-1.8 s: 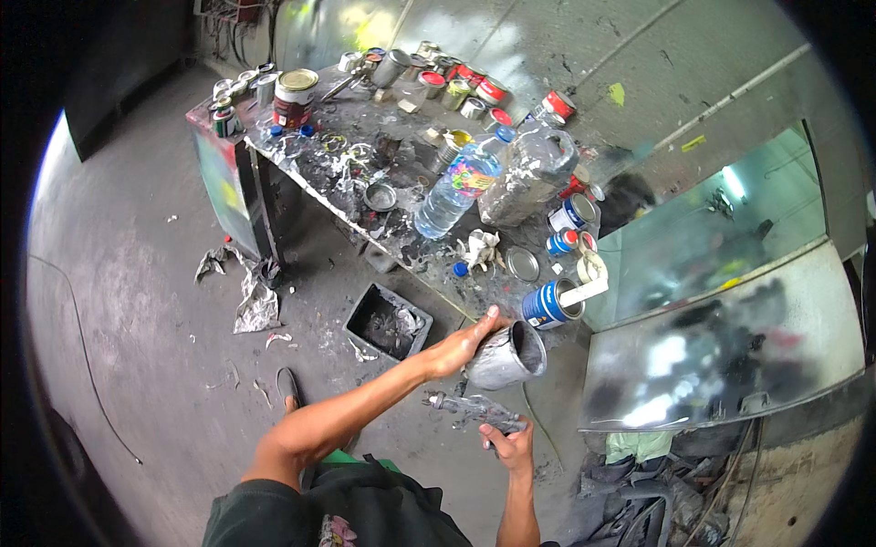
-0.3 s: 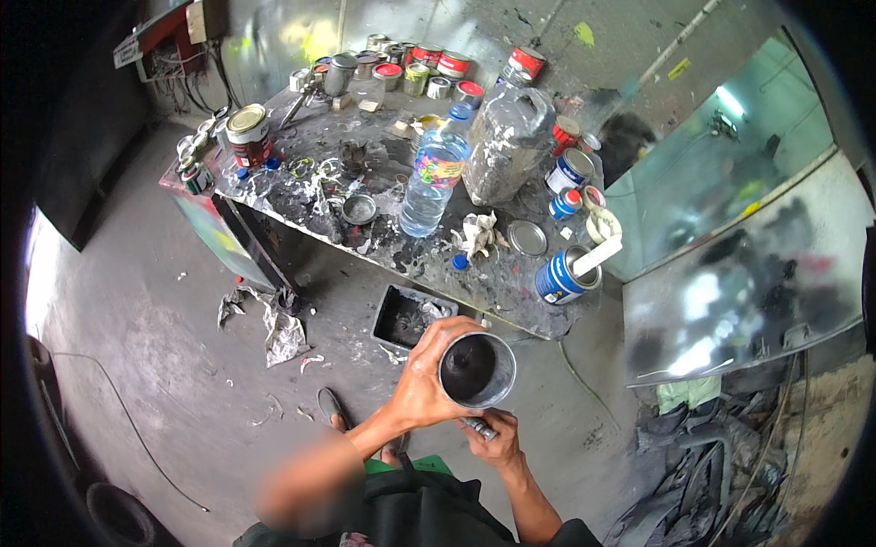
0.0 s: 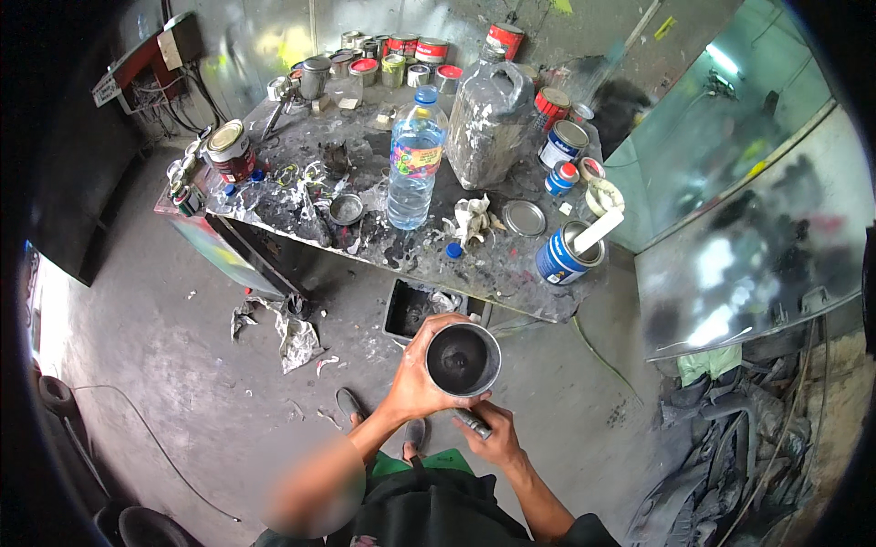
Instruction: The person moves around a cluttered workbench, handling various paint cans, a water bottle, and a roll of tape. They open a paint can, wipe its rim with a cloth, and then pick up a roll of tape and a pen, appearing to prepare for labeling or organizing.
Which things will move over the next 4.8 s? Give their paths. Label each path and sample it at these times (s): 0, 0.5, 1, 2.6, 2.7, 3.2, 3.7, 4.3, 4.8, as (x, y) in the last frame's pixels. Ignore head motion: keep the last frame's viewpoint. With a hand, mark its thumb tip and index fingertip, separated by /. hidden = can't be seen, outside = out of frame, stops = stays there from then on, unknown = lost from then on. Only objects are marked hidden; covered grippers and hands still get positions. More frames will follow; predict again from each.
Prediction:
metal spray gun with paint cup: (464, 372) (466, 341) (455, 332) outside outside (549, 536) (475, 504) (432, 325) (337, 178)
paint-stained wiping rag: hidden (322, 336) (247, 360) (225, 307) (230, 278) hidden hidden (248, 225) (252, 209)
left hand: (488, 402)/(466, 324) (336, 331)/(327, 326) (240, 341)/(243, 345) (204, 294)/(221, 286) (210, 268)/(225, 260) (228, 197)/(226, 170) (246, 192)/(267, 186) (225, 213)/(246, 202) (240, 210)/(260, 200)
right hand: (456, 419)/(463, 409) (444, 361)/(445, 369) (436, 333)/(436, 343) (609, 543)/outside outside outside (439, 516)/(444, 514) (414, 365)/(423, 347) (313, 219)/(317, 207)

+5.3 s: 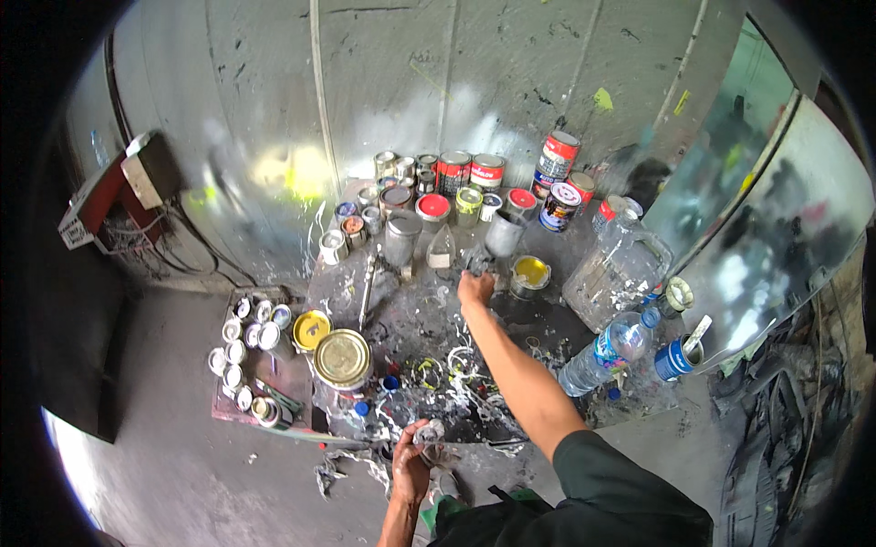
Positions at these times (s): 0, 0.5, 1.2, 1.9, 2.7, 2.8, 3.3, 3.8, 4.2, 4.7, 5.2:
metal spray gun with paint cup: (493, 249) (484, 254) (482, 264) stops
paint-stained wiping rag: (430, 436) (421, 431) (433, 411) (522, 401) (519, 409) (511, 407) (523, 403) (520, 386) (521, 396) (522, 407) hidden
left hand: (424, 446)/(430, 421) (405, 439)/(411, 416) (419, 421)/(418, 392) (524, 411)/(526, 394) (529, 415)/(526, 397) (528, 402)/(517, 390) (523, 420)/(535, 409) (505, 391)/(517, 390) (507, 411)/(514, 395) (527, 416)/(523, 405) (521, 418)/(507, 413)
right hand: (474, 269)/(483, 273) (459, 280)/(464, 279) (540, 361)/(537, 349) (560, 427)/(569, 410) (549, 427)/(565, 405) (536, 425)/(559, 396) (521, 421)/(545, 383) (520, 417)/(539, 386) stops

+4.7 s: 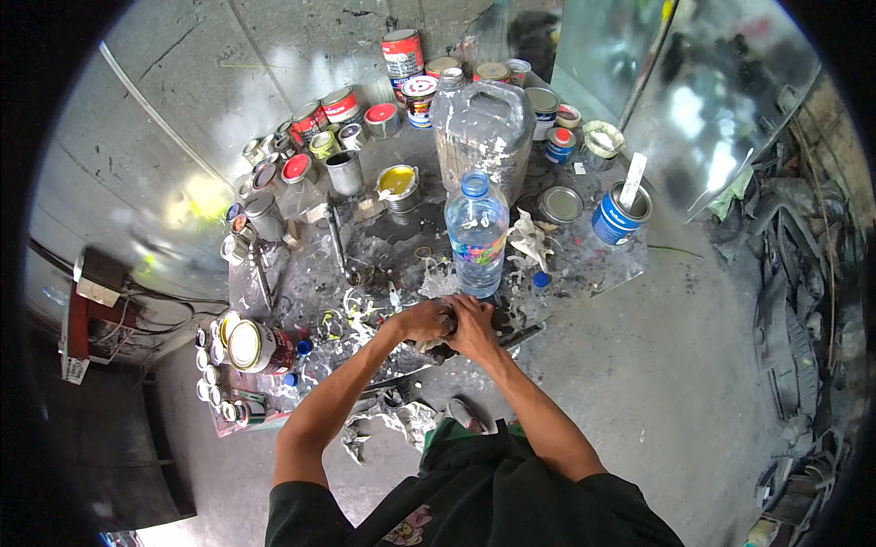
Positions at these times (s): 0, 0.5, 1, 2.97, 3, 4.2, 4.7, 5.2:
round grey spray cup lid: (449, 319) (446, 314) (445, 314) hidden hidden (441, 316) (420, 298) (428, 315)
paint-stained wiping rag: (445, 323) hidden hidden (410, 303) (418, 306) (413, 318) (422, 330) (418, 332)
left hand: (450, 332)/(449, 319) (444, 335)/(430, 334) (437, 337)/(434, 317) (403, 317)/(399, 292) (407, 317)/(404, 293) (408, 283)/(420, 289) (397, 292)/(421, 283) (415, 278)/(433, 292)
right hand: (445, 335)/(449, 294) (450, 336)/(448, 296) (448, 334)/(448, 297) (430, 326)/(424, 306) (432, 327)/(426, 306) (432, 346)/(425, 300) (438, 338)/(416, 317) (435, 352)/(430, 352)

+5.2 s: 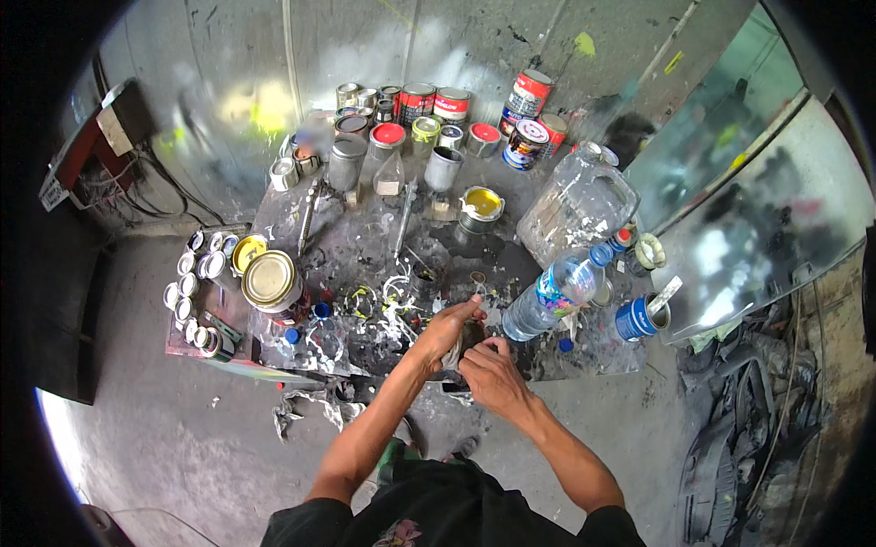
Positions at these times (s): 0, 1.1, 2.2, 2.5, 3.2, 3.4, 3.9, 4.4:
round grey spray cup lid: (472, 336) (477, 323) (454, 335) (469, 333) (473, 320) (476, 315) (477, 318) (482, 333)
paint-stained wiping rag: (456, 347) (465, 356) (416, 292) (428, 295) (449, 343) (457, 346) stops
left hand: (479, 299)/(483, 318) (446, 315)/(489, 306) (434, 298)/(444, 272) (451, 307)/(467, 288) (464, 347)/(451, 331) (459, 345)/(456, 327) (463, 345)/(459, 325) (465, 341)/(458, 330)
right hand: (469, 373)/(467, 371) (474, 352)/(478, 352) (454, 368)/(471, 304) (467, 360)/(470, 305) (472, 334)/(479, 303) (478, 322)/(484, 301) (470, 332)/(483, 303) (474, 365)/(489, 305)

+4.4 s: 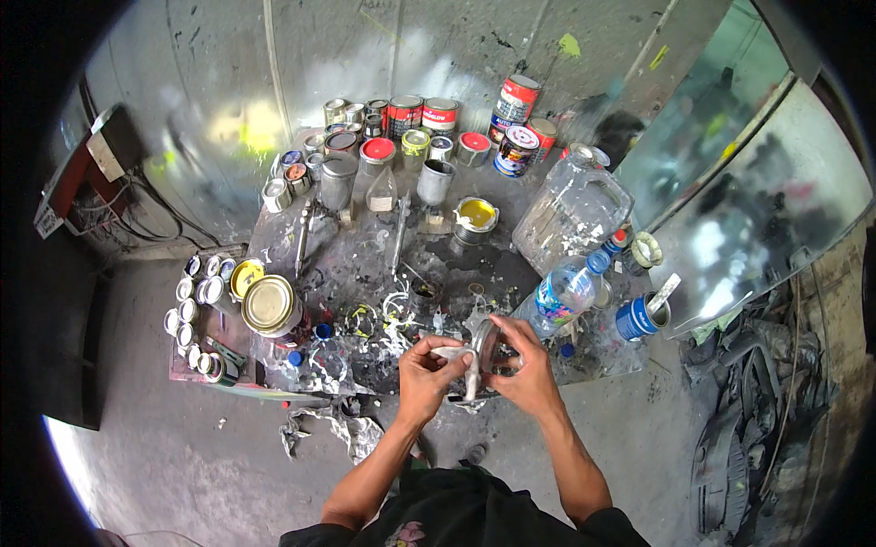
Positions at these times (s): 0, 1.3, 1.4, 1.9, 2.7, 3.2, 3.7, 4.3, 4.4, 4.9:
round grey spray cup lid: (485, 347) (504, 365) (504, 368) (504, 365) (495, 377) (512, 369) (507, 304) (446, 162) stops
paint-stained wiping rag: (463, 365) (496, 385) (495, 381) (494, 387) (485, 381) (474, 356) (445, 351) (367, 379) (368, 377) (376, 362)
left hand: (468, 356)/(460, 346) (489, 375)/(469, 367) (485, 369)/(466, 363) (489, 379)/(465, 369) (478, 372)/(458, 364) (464, 347)/(454, 339) (448, 350)/(440, 344) (364, 377)/(356, 375) (362, 373)/(355, 371) (369, 360)/(363, 357)
right hand: (478, 379)/(489, 319) (496, 401)/(507, 339) (493, 403)/(499, 348) (485, 400)/(512, 335) (486, 410)/(495, 356) (530, 391)/(519, 336) (523, 308)/(506, 286) (439, 169)/(456, 153) (440, 171)/(456, 155) (439, 175)/(447, 160)

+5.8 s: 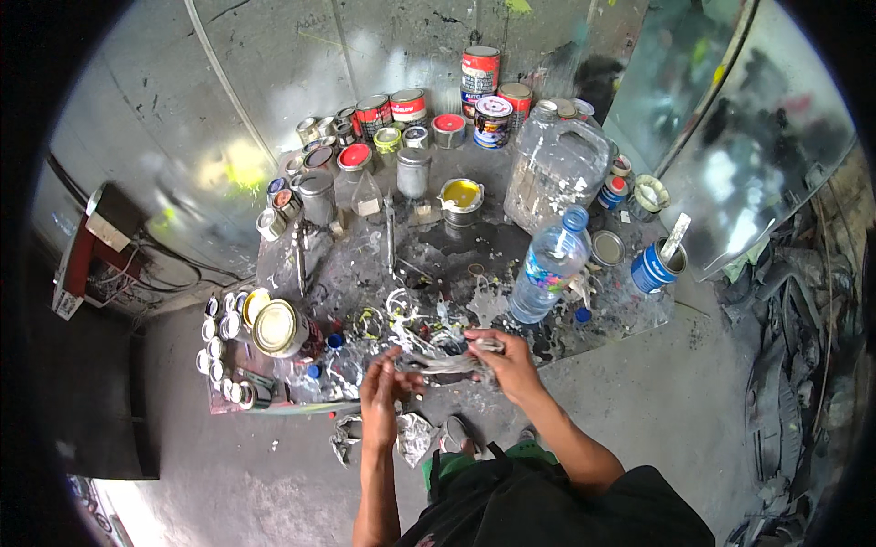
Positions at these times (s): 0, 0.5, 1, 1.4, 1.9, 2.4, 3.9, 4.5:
paint-stained wiping rag: (449, 361) (606, 371) (655, 367) (654, 376) (644, 376) (633, 375) (646, 392) hidden
left hand: (389, 363)/(404, 345) (611, 357)/(605, 332) (653, 373)/(659, 367) (643, 368)/(654, 360) (640, 378)/(641, 364) (636, 394)/(632, 375) (614, 425)/(634, 414) (596, 424)/(609, 406)
right hand: (471, 350)/(464, 337) (616, 371)/(609, 338) (653, 370)/(659, 351) (663, 377)/(660, 361) (647, 393)/(647, 381) (649, 382)/(645, 373) (646, 382)/(638, 378) (590, 404)/(591, 387)

